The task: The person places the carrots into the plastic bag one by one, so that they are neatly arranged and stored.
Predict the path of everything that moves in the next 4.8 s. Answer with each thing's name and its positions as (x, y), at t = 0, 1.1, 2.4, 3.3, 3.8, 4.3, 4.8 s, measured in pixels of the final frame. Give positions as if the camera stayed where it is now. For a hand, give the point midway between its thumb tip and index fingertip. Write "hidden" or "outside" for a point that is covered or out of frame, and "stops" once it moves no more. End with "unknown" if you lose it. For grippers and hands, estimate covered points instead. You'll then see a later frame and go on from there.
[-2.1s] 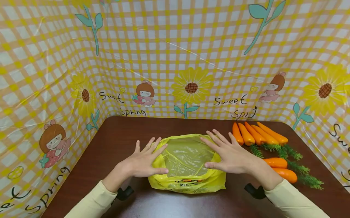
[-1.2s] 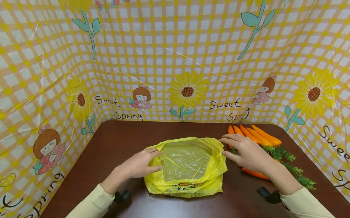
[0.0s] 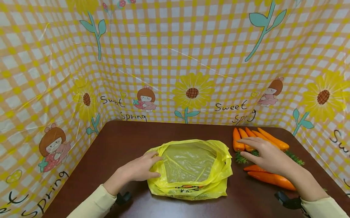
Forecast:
right hand: (246, 147) (270, 148) (284, 160) (289, 172) (291, 175) (292, 179) (290, 177)

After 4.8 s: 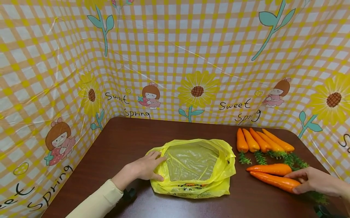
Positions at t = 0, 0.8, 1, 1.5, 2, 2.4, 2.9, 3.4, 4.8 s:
orange carrot with green leaves: (278, 182) (277, 180) (276, 178) (274, 171) (271, 160) (263, 152) (245, 145) (220, 142) (184, 141)
right hand: (294, 179) (295, 178) (295, 177) (290, 170) (288, 159) (278, 151) (260, 146) (234, 144) (200, 141)

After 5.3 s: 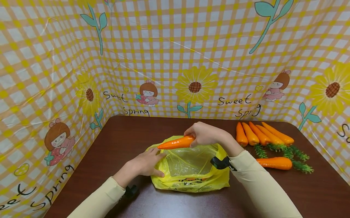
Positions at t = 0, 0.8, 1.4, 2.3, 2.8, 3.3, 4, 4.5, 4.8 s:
orange carrot with green leaves: (179, 143) (186, 148) (187, 149) (187, 148) (187, 144) stops
left hand: (175, 163) (175, 162) (175, 159) (176, 156) stops
right hand: (196, 143) (202, 147) (203, 149) (203, 146) (202, 142) stops

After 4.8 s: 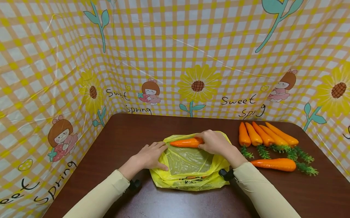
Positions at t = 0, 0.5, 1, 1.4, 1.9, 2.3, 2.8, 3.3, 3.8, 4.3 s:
right hand: (204, 141) (203, 140) (214, 139) (230, 136) (247, 137) (260, 142) (272, 145) (281, 148) (286, 153) (288, 158)

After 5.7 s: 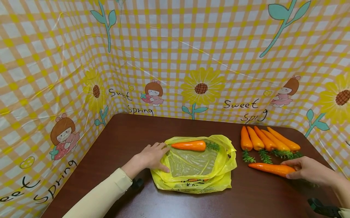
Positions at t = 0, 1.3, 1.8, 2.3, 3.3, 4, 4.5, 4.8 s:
orange carrot with green leaves: (275, 170) (277, 163) (271, 158) (264, 152) (235, 144) (212, 139) (195, 137) (188, 137)
right hand: (289, 167) (292, 161) (285, 156) (278, 149) (249, 144) (226, 141) (210, 139) (203, 138)

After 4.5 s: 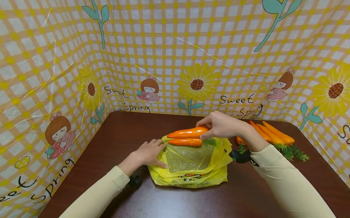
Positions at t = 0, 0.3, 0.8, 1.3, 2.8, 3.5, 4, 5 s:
orange carrot with green leaves: (190, 133) (184, 133) (183, 136) (186, 142) (189, 150) stops
right hand: (206, 135) (199, 134) (197, 137) (202, 141) (203, 149) (204, 147) (204, 146) (222, 128)

